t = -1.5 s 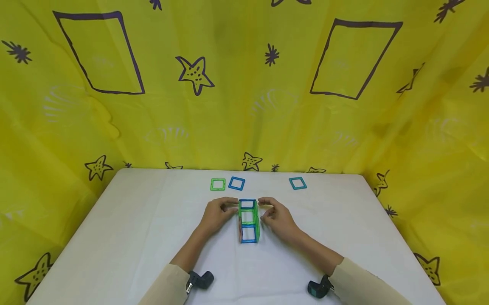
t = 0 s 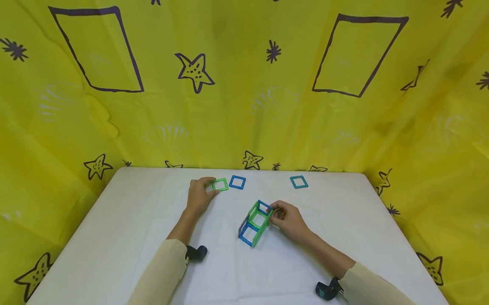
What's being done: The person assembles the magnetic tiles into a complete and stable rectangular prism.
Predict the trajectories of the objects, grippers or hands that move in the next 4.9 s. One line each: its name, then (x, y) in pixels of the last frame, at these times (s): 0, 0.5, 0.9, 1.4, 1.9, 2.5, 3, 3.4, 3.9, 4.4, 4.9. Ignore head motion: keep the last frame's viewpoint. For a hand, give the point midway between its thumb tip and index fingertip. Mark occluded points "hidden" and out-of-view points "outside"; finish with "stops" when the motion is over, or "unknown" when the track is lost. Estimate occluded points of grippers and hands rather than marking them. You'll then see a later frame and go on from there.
magnetic tile box structure: (256, 224) (259, 223) (259, 223) (260, 223) (261, 221) (264, 213) (266, 209) stops
green square magnetic tile: (220, 185) (218, 186) (219, 186) (219, 186) (216, 183) (216, 182) (221, 183) (229, 187) (236, 196) (240, 202) (243, 205)
left hand: (220, 185) (218, 185) (220, 186) (220, 187) (219, 184) (219, 184) (226, 187) (233, 191) (240, 198) (244, 206) (247, 210)
right hand: (272, 216) (276, 219) (272, 214) (272, 215) (275, 215) (279, 210) stops

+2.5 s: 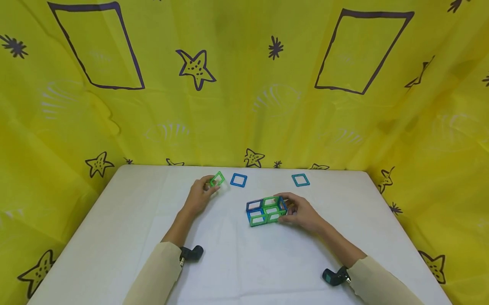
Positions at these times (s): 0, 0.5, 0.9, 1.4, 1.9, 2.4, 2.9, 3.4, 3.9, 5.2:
green square magnetic tile: (217, 180) (222, 182) (230, 185) (238, 194) (241, 200) (244, 203) (248, 207) stops
left hand: (220, 182) (227, 185) (235, 189) (242, 196) (245, 204) (248, 208) (251, 210) (253, 209) (253, 208) (245, 200)

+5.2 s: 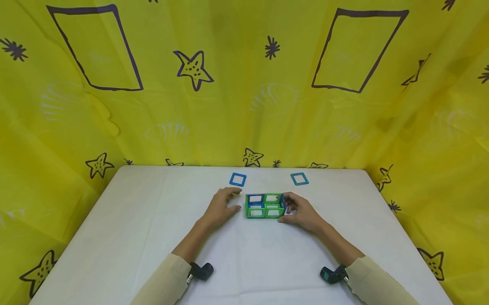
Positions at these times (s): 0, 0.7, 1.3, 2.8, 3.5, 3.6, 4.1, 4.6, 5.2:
blue square magnetic tile: (238, 180) (238, 180) (238, 180) (241, 183) (241, 183) (242, 183) (246, 188) (254, 196) (256, 200)
left hand: (244, 199) (239, 185) (239, 181) (241, 184) (241, 184) (241, 184) (246, 189) (253, 197) (256, 201)

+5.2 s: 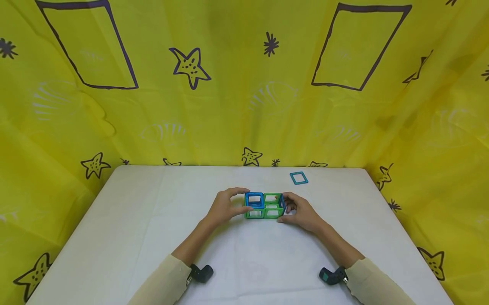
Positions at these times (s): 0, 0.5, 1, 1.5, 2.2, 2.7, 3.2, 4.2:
right hand: (282, 210) (282, 210) (282, 209) (282, 209) (284, 207) (289, 199) (298, 184) (304, 179)

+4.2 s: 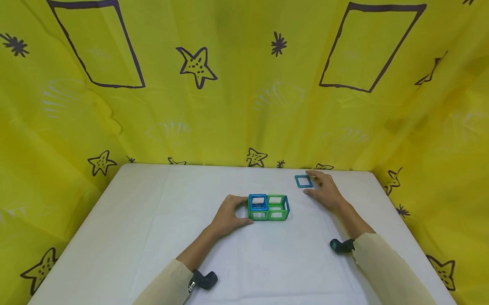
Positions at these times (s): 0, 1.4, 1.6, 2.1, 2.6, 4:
teal square magnetic tile: (304, 181) (302, 185) (302, 186) (298, 188) (290, 194) (279, 202)
right hand: (309, 181) (308, 186) (308, 186) (304, 188) (296, 195) (285, 202)

